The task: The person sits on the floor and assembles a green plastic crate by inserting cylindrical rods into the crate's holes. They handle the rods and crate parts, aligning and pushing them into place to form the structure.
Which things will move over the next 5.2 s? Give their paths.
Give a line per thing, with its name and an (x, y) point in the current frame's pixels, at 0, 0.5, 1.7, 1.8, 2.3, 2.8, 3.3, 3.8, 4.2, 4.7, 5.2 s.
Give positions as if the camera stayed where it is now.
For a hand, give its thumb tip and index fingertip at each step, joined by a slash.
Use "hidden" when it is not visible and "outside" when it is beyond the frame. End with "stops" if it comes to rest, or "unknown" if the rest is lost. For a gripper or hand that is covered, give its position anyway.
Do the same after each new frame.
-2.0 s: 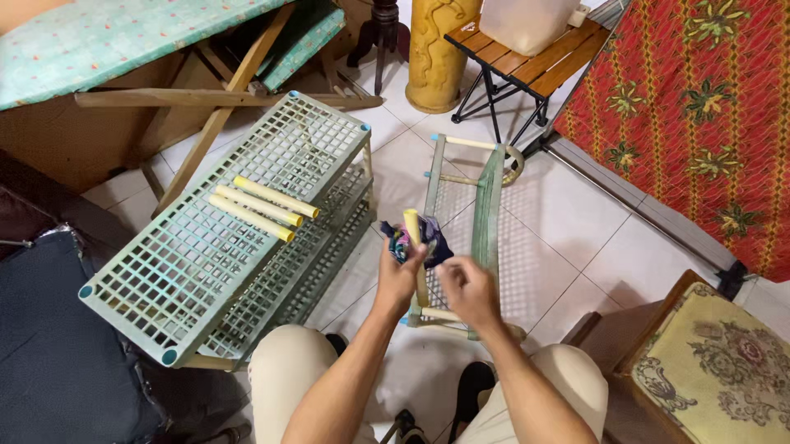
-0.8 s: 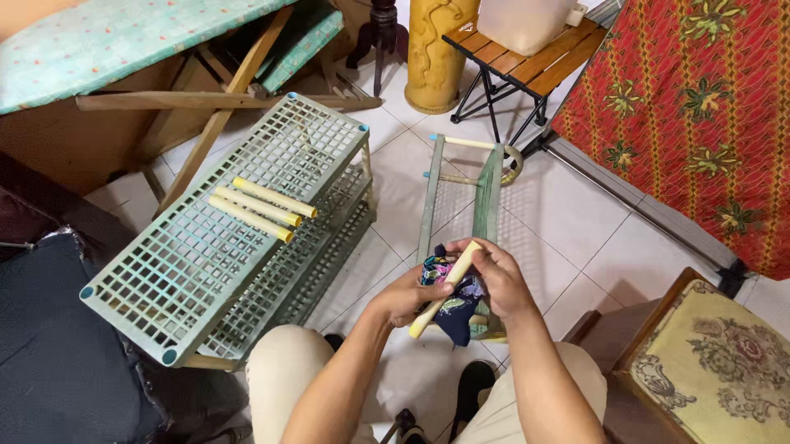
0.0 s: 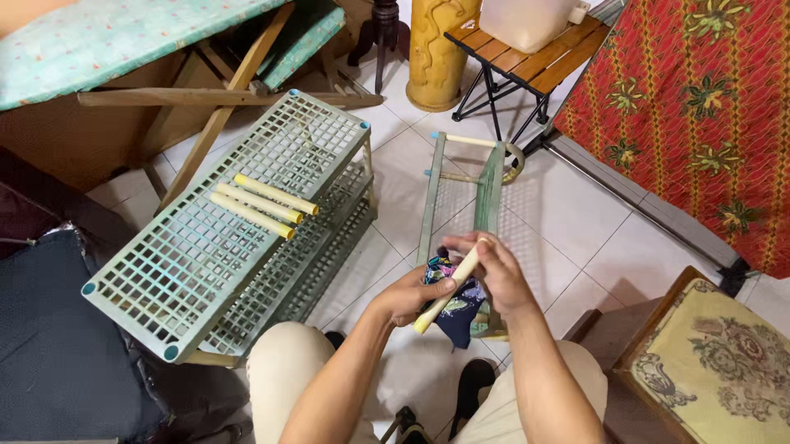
cream rod with yellow tip: (448, 287) (470, 271) (404, 258) (406, 256) (408, 248) (446, 268) (463, 235) (345, 188) (294, 189) (275, 192) (273, 194)
dark floral cloth: (456, 297) (450, 301) (403, 233) (406, 233) (411, 243) (435, 279) (390, 280) (306, 258) (173, 265) (182, 263) (196, 260)
left hand: (451, 282)/(461, 277) (455, 285)/(462, 279) (383, 231)/(387, 221) (385, 231)/(391, 222) (418, 247)/(402, 227) (446, 293)/(437, 265) (394, 279)/(393, 261) (305, 253)/(299, 236) (153, 265)/(144, 245) (163, 261)/(160, 244) (178, 257)/(174, 239)
right hand: (483, 241)/(467, 236) (509, 236)/(496, 230) (429, 282)/(412, 297) (432, 278)/(414, 295) (448, 265)/(448, 264) (446, 250)/(445, 251) (516, 212)/(506, 220) (386, 207)/(390, 202) (328, 201)/(333, 196) (314, 205)/(318, 200) (313, 199)/(312, 199)

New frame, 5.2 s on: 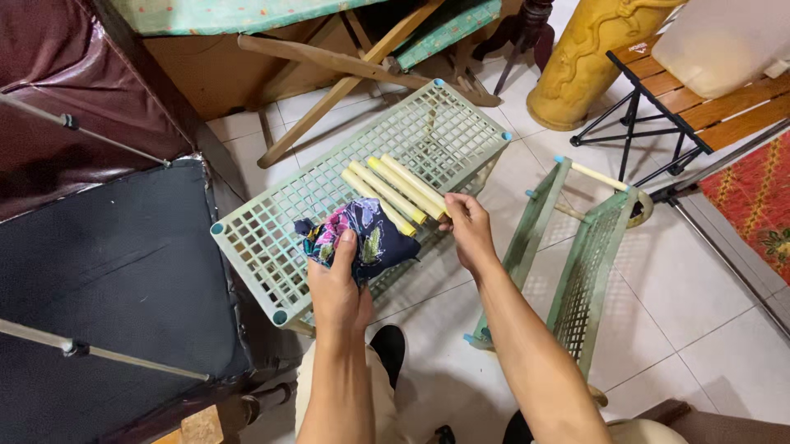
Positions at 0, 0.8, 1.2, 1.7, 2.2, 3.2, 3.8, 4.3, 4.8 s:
dark floral cloth: (359, 239) (441, 252) (515, 295) (535, 317) (546, 325) (584, 332) (571, 313) (572, 326) (574, 325)
small green plastic rack section: (562, 268) (562, 268) (562, 268) (562, 268) (562, 268) (566, 261) (580, 265) (591, 260) (602, 261)
left hand: (348, 233)/(342, 211) (436, 244)/(431, 225) (512, 284)/(511, 274) (530, 311)/(529, 298) (522, 317)/(522, 303) (498, 336)/(506, 329) (542, 352)/(537, 346) (574, 358)/(569, 356) (572, 337)/(552, 325)
right hand: (449, 198)/(444, 197) (502, 231)/(489, 226) (552, 291)/(517, 279) (536, 321)/(534, 309) (557, 329)/(553, 317) (591, 334)/(598, 332) (578, 312)/(581, 304) (577, 324)/(574, 316) (576, 320)/(599, 303)

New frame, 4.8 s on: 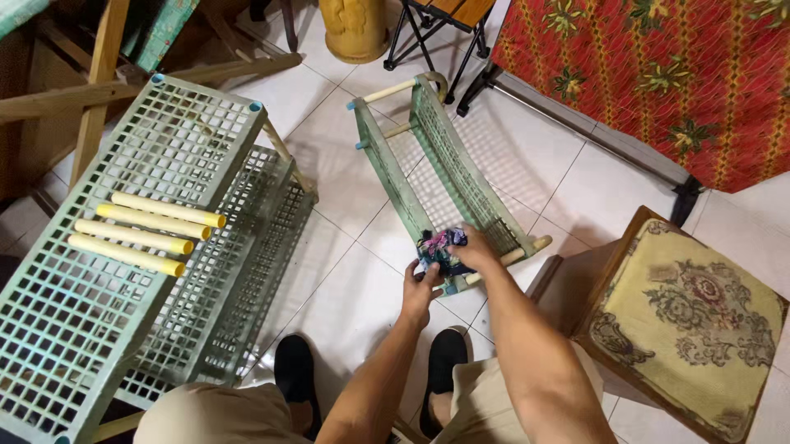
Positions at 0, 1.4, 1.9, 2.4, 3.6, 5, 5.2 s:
dark floral cloth: (443, 250) (429, 269) stops
large green plastic rack: (133, 257) (133, 257) (133, 257) (131, 260) (199, 238) (299, 208) (308, 204)
small green plastic rack section: (438, 183) (418, 203) stops
left hand: (436, 266)/(422, 262) (373, 277)/(366, 272) (206, 322)/(203, 318) (141, 351)/(154, 345) (285, 317)/(285, 299) (247, 293)/(231, 273) (259, 289)/(243, 271)
right hand: (445, 245)/(460, 219) (389, 234)/(396, 248) (254, 302)/(258, 299) (182, 298)/(188, 301) (252, 246)/(249, 241) (365, 191)/(360, 188) (370, 185)/(366, 184)

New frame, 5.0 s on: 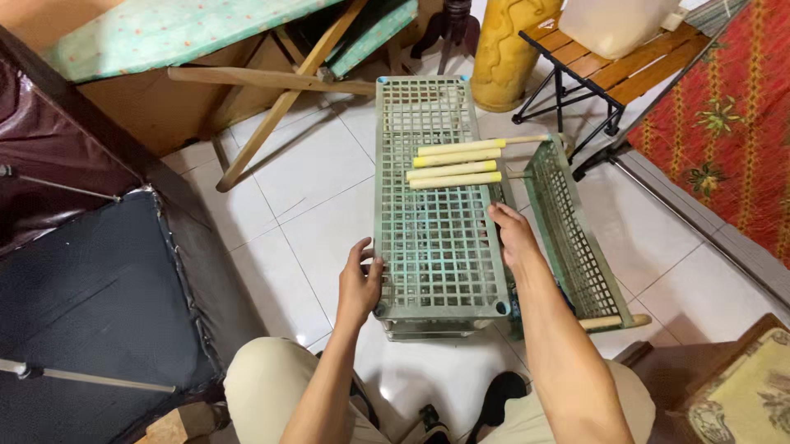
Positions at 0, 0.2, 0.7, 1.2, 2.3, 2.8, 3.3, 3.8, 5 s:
cream rod with yellow tip: (454, 180) (454, 180) (454, 180) (462, 177) (463, 207) (468, 247) (474, 253) (484, 265) (588, 250)
cream rod with yellow tip: (451, 170) (451, 170) (451, 170) (459, 166) (463, 197) (467, 237) (473, 241) stops
left hand: (380, 260)/(369, 240) (389, 261)/(379, 242) (393, 244)/(387, 226) (419, 199)/(415, 169) (418, 210)/(422, 187) (423, 240)/(421, 226) (436, 245)/(432, 234) (436, 244)/(433, 234) (445, 244)/(441, 225)
right hand: (491, 206)/(484, 203) (496, 203)/(489, 201) (508, 186)/(508, 185) (507, 177)/(513, 161) (499, 216)/(504, 198) (506, 255)/(506, 237) (510, 263)/(510, 246) (530, 275)/(525, 258) (543, 288)/(554, 260)

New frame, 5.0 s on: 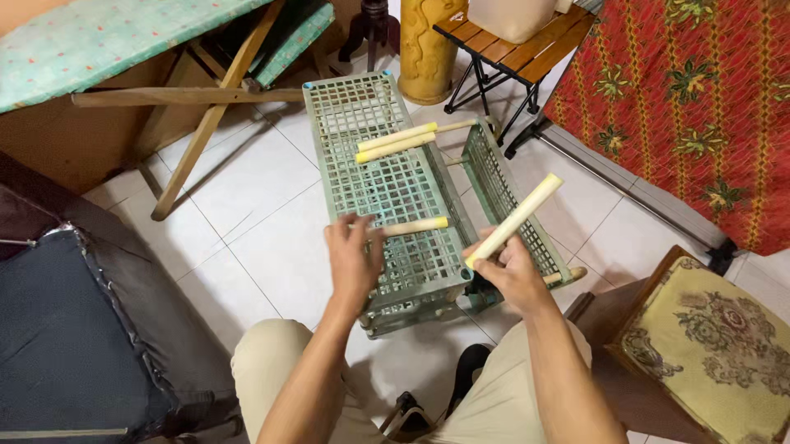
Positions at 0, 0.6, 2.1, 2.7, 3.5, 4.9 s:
cream rod with yellow tip: (512, 221) (504, 223) (494, 244) (488, 248) (486, 256) (486, 255)
left hand: (381, 235)/(374, 217) (471, 273)/(467, 250) (457, 306)/(440, 252) (466, 298)/(443, 250) (464, 295)/(444, 252) (460, 295)/(444, 252)
right hand: (476, 261)/(483, 234) (486, 233)/(479, 224) (474, 223)/(488, 246) (467, 233)/(478, 256) (468, 237)/(471, 260) (461, 245)/(469, 266)

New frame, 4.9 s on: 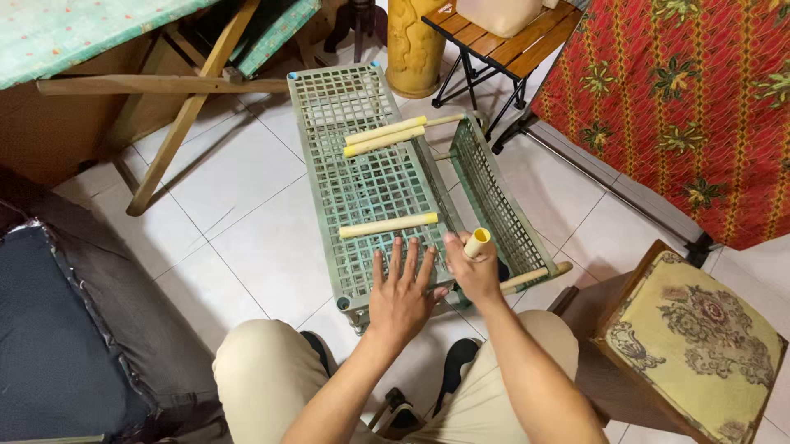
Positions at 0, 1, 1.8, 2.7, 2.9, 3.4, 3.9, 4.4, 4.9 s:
left hand: (445, 290)/(430, 247) (445, 291)/(431, 246) (447, 291)/(430, 246) (446, 292)/(430, 247) (446, 292)/(430, 246) (448, 284)/(429, 240) (493, 239)/(477, 229) (493, 231)/(481, 246) (499, 250)/(477, 258)
right hand: (448, 240)/(454, 261) (452, 237)/(454, 259) (443, 251)/(462, 270) (452, 253)/(460, 264) (448, 241)/(467, 261) (446, 254)/(449, 254) (429, 265)/(464, 242) (432, 265)/(459, 244) (431, 266)/(445, 243)

